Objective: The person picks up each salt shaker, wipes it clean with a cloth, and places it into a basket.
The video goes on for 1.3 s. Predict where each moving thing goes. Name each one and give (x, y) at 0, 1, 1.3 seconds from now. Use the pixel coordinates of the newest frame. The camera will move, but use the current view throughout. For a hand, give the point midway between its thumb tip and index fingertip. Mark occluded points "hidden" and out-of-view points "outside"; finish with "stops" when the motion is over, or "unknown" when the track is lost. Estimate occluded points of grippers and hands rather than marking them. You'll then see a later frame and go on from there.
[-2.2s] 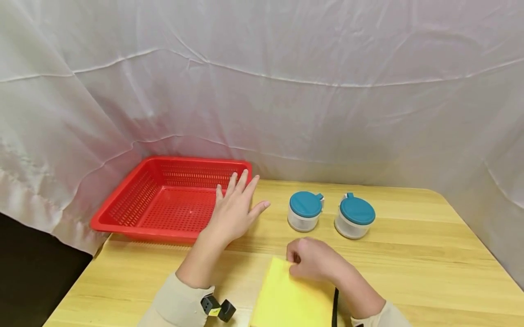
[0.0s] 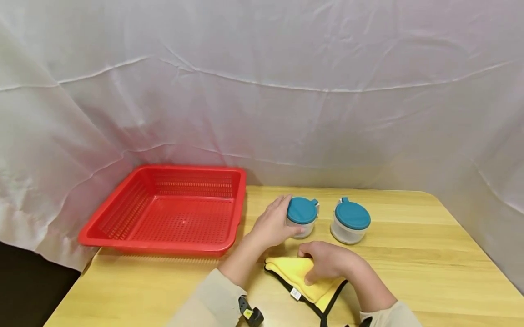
yellow cloth with black trim: (309, 282) (306, 267) (307, 254)
clear salt shaker with teal lid: (301, 217) (274, 211) (269, 208)
left hand: (299, 211) (274, 204) (269, 200)
right hand: (305, 273) (305, 258) (306, 234)

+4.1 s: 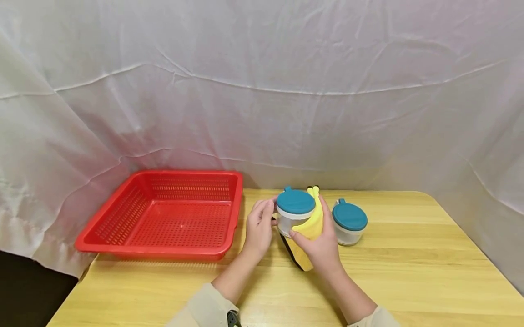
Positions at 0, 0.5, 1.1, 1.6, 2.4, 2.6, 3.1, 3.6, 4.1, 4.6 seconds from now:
yellow cloth with black trim: (306, 233) (311, 236) (316, 232) (315, 230) (317, 224) (317, 224) (311, 215) (296, 225) (309, 217) (294, 216)
clear salt shaker with teal lid: (295, 212) (297, 213) (298, 211) (296, 209) (298, 206) (298, 207) (288, 200) (281, 198) (285, 202) (282, 189)
left hand: (280, 200) (281, 198) (282, 200) (279, 199) (281, 201) (281, 201) (273, 195) (268, 193) (272, 194) (268, 186)
right hand: (306, 214) (315, 210) (322, 205) (318, 205) (318, 205) (317, 206) (303, 217) (294, 229) (302, 222) (292, 215)

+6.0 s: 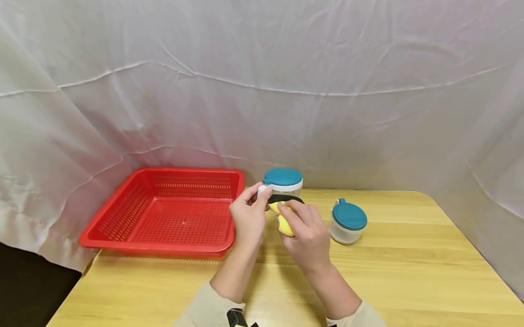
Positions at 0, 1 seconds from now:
yellow cloth with black trim: (284, 214) (309, 216)
right hand: (280, 211) (318, 194)

